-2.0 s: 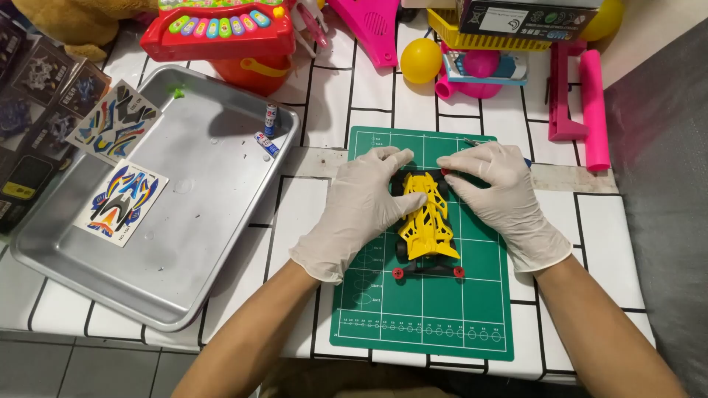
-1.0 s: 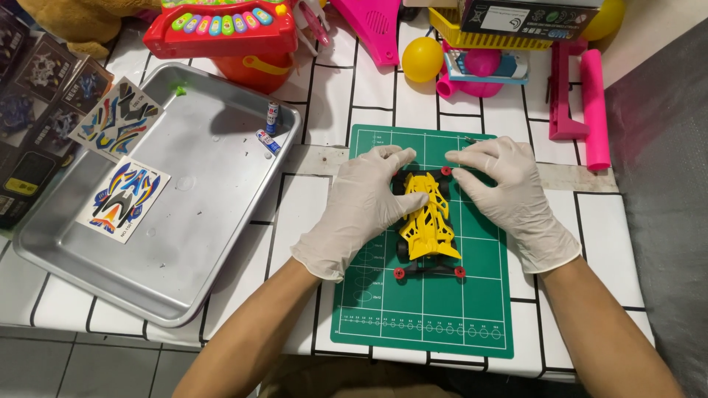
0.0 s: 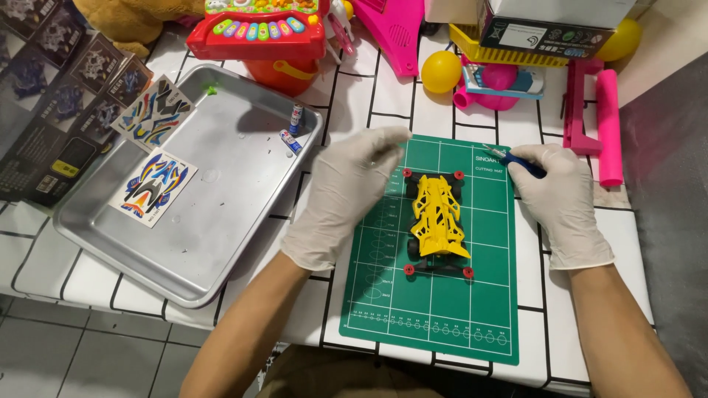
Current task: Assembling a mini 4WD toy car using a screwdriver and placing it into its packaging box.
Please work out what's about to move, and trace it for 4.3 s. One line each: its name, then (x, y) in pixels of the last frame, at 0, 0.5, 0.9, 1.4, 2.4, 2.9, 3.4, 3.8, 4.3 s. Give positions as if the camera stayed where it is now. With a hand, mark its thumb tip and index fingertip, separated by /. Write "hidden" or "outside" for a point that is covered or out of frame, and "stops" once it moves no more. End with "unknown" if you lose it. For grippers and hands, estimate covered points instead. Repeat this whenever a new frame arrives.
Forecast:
blue-handled screwdriver: (518, 161) (524, 158) (522, 158) (511, 170) (467, 201) (466, 202) (469, 201) (470, 191) (456, 188)
left hand: (402, 155)/(408, 132) (257, 148)/(266, 144) (262, 143)/(271, 143) (397, 168)/(400, 137) (438, 208)/(438, 162) (435, 203)/(446, 165) (418, 196)/(443, 163) (416, 192)/(445, 159) (421, 201)/(445, 149)
right hand: (511, 164)/(513, 150) (518, 159)/(517, 145) (515, 160)/(515, 145) (493, 175)/(496, 155) (471, 203)/(465, 188) (471, 203)/(462, 188) (462, 209)/(453, 187) (464, 197)/(483, 169) (461, 196)/(482, 156)

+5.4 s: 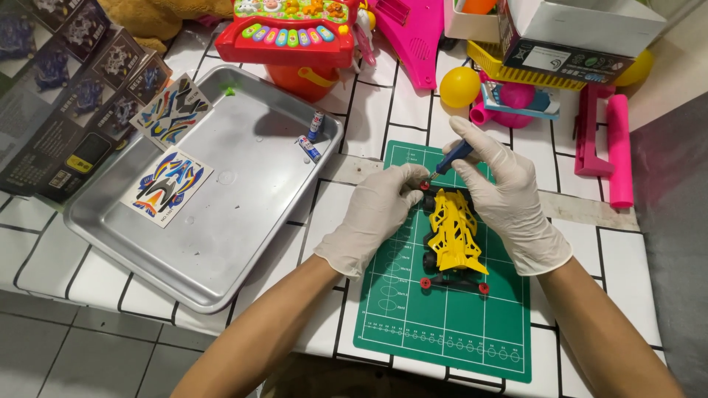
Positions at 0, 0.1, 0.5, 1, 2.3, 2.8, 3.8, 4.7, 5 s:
blue-handled screwdriver: (452, 158) (452, 159) (449, 160) (445, 167) (439, 176) (443, 173) stops
right hand: (450, 160)/(452, 117) (451, 160)/(452, 118) (449, 161)/(448, 120) (448, 162)/(435, 131) (434, 172)/(425, 146) (433, 172)/(433, 144) (440, 172)/(432, 147) stops

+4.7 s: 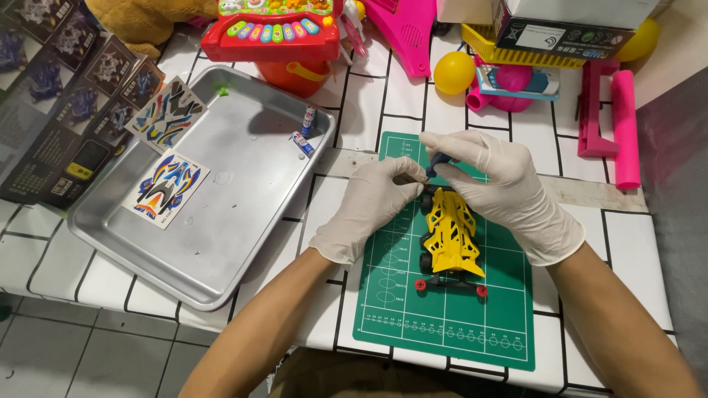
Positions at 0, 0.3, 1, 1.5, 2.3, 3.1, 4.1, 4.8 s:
blue-handled screwdriver: (436, 164) (437, 164) (435, 167) (439, 166) (521, 163) (455, 170) (437, 161) (441, 165)
right hand: (431, 164)/(421, 135) (433, 164)/(424, 137) (430, 168)/(417, 141) (425, 175)/(421, 144) (509, 162)/(525, 148) (441, 173)/(447, 144) (433, 162)/(419, 130) (422, 174)/(428, 152)

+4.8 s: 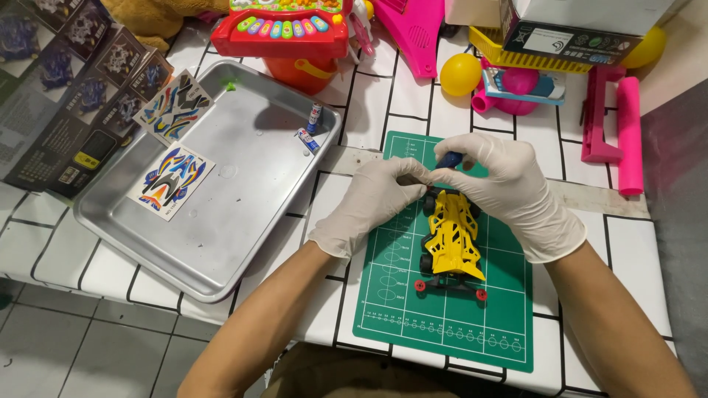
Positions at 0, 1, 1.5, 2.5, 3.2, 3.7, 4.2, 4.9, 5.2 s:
blue-handled screwdriver: (446, 164) (439, 167) (438, 169) (441, 169) (447, 166) (447, 167) (544, 159) (554, 160) (554, 161)
left hand: (424, 192)/(432, 180) (424, 194)/(429, 183) (425, 194)/(429, 184) (424, 195)/(430, 183) (422, 193)/(429, 183) (422, 195)/(431, 182) (417, 182)/(433, 175) (247, 171)/(249, 155) (227, 207)/(236, 194)
right hand: (426, 172)/(433, 150) (437, 168)/(423, 142) (436, 170)/(425, 151) (436, 172)/(424, 145) (433, 178)/(426, 146) (434, 181)/(427, 140) (531, 167)/(552, 128) (539, 162)/(556, 141) (538, 165)/(554, 143)

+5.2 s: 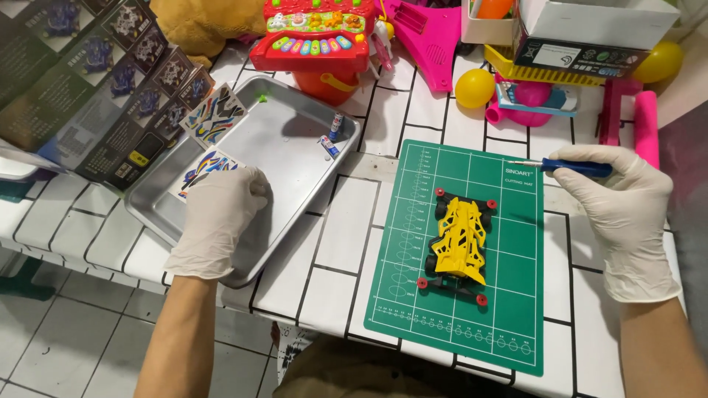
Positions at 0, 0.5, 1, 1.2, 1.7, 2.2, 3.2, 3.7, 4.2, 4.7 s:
blue-handled screwdriver: (564, 167) (566, 167) (539, 179) (530, 187) (527, 192) (526, 191) (534, 188) (550, 179) (528, 189) (527, 187)
left hand: (256, 204)/(264, 193) (344, 182)/(359, 160) (465, 188)/(474, 163) (466, 197)/(475, 165) (467, 198)/(476, 164) (469, 198)/(476, 165) (473, 193)/(476, 158) (475, 213)/(479, 196) (470, 226)/(474, 218) (470, 227)/(476, 223)
right hand: (549, 170)/(564, 149) (547, 174)/(570, 144) (531, 187)/(548, 149) (524, 197)/(537, 160) (517, 202)/(529, 175) (516, 200)/(529, 174) (526, 194)/(542, 166) (542, 185)/(557, 144) (521, 190)/(523, 151) (521, 188)/(521, 148)

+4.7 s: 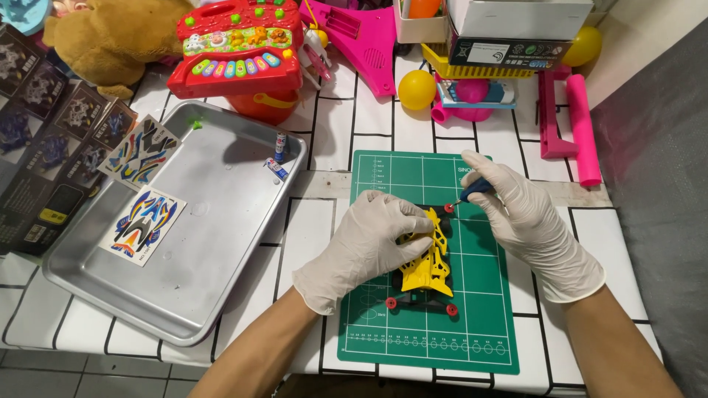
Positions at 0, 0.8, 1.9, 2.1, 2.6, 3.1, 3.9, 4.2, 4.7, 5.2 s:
right hand: (469, 191)/(463, 153) (466, 192)/(457, 155) (451, 190)/(449, 151) (447, 192)/(442, 161) (457, 198)/(453, 172) (465, 192)/(462, 172) (461, 194)/(459, 177) (464, 193)/(461, 176) stops

